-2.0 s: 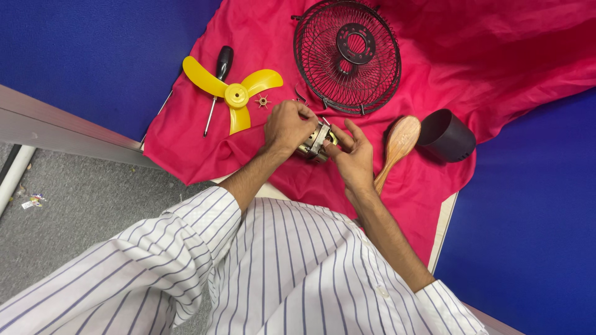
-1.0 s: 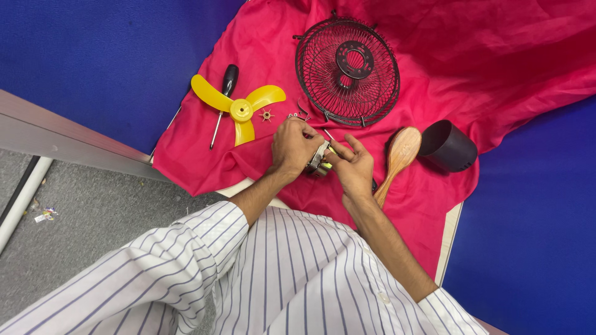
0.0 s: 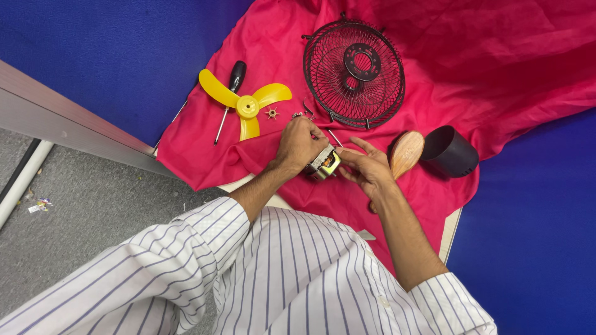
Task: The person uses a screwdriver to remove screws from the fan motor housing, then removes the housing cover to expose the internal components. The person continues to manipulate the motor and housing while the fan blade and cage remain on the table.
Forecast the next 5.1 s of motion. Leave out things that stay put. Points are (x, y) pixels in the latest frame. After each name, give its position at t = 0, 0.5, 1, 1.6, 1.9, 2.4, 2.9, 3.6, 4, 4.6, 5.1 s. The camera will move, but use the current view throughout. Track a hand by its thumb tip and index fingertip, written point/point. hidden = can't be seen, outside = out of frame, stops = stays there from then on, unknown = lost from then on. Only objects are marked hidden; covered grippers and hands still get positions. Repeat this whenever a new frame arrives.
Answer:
right hand: (342, 151)/(353, 138) (342, 153)/(353, 137) (339, 151)/(352, 129) (339, 152)/(358, 132) (340, 152)/(356, 130) (339, 153)/(360, 123) (343, 156)/(352, 139) (343, 153)/(348, 139) (341, 155)/(345, 140) stops

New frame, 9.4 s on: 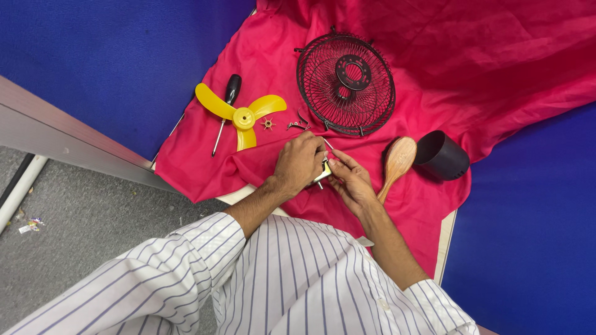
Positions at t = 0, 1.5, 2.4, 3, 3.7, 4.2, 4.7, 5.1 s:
metal fan motor: (319, 170) (344, 150) (323, 169) (314, 155) stops
black-handled screwdriver: (341, 158) hidden (350, 167) (353, 185) stops
left hand: (324, 153)/(320, 152) (351, 150)/(349, 121) (335, 170)/(324, 146) (326, 165)/(317, 136) stops
right hand: (334, 161)/(333, 152) (362, 142)/(356, 122) (353, 186)/(363, 173) (358, 203)/(361, 187) (359, 205)/(365, 186) (363, 210)/(365, 194) (367, 205)/(366, 195) (370, 205)/(368, 196)

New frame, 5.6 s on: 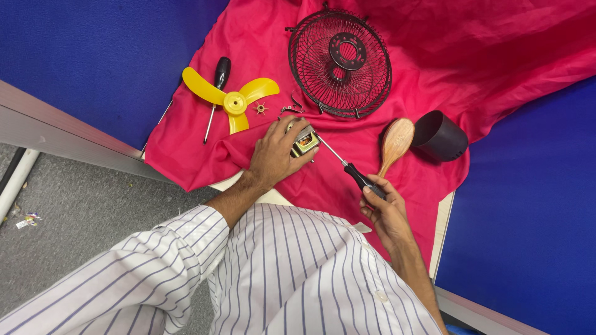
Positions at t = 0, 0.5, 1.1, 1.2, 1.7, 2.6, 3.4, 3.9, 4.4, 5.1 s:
right hand: (371, 188)/(366, 181) (375, 182)/(363, 189) (375, 181)/(356, 194) (373, 188)/(366, 190) (371, 191)/(368, 184) (370, 191)/(369, 181) (375, 189)/(367, 187) (374, 192)/(370, 184) (367, 192)/(368, 181) (372, 185)/(367, 179)

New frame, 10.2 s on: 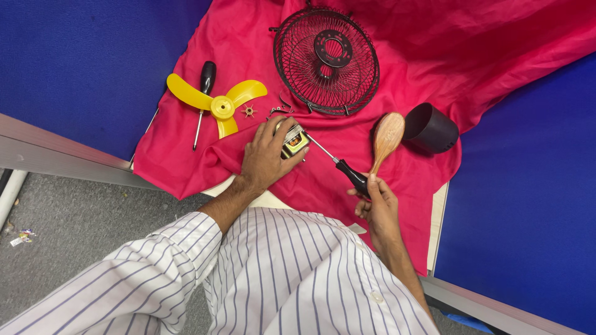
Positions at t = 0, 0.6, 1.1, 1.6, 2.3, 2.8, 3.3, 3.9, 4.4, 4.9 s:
left hand: (305, 153)/(291, 122) (305, 153)/(293, 121) (305, 153)/(294, 123) (307, 154)/(295, 121) (305, 153)/(291, 121) (299, 123)/(295, 119) (291, 127)/(294, 126) stops
right hand: (368, 177)/(359, 173) (368, 181)/(358, 181) (358, 187)/(361, 176) (370, 179)/(358, 185) (361, 181)/(359, 175) (358, 188)/(357, 178) (354, 190)/(357, 175) (369, 176)/(364, 178) (358, 170)/(359, 159) (363, 162)/(355, 179)

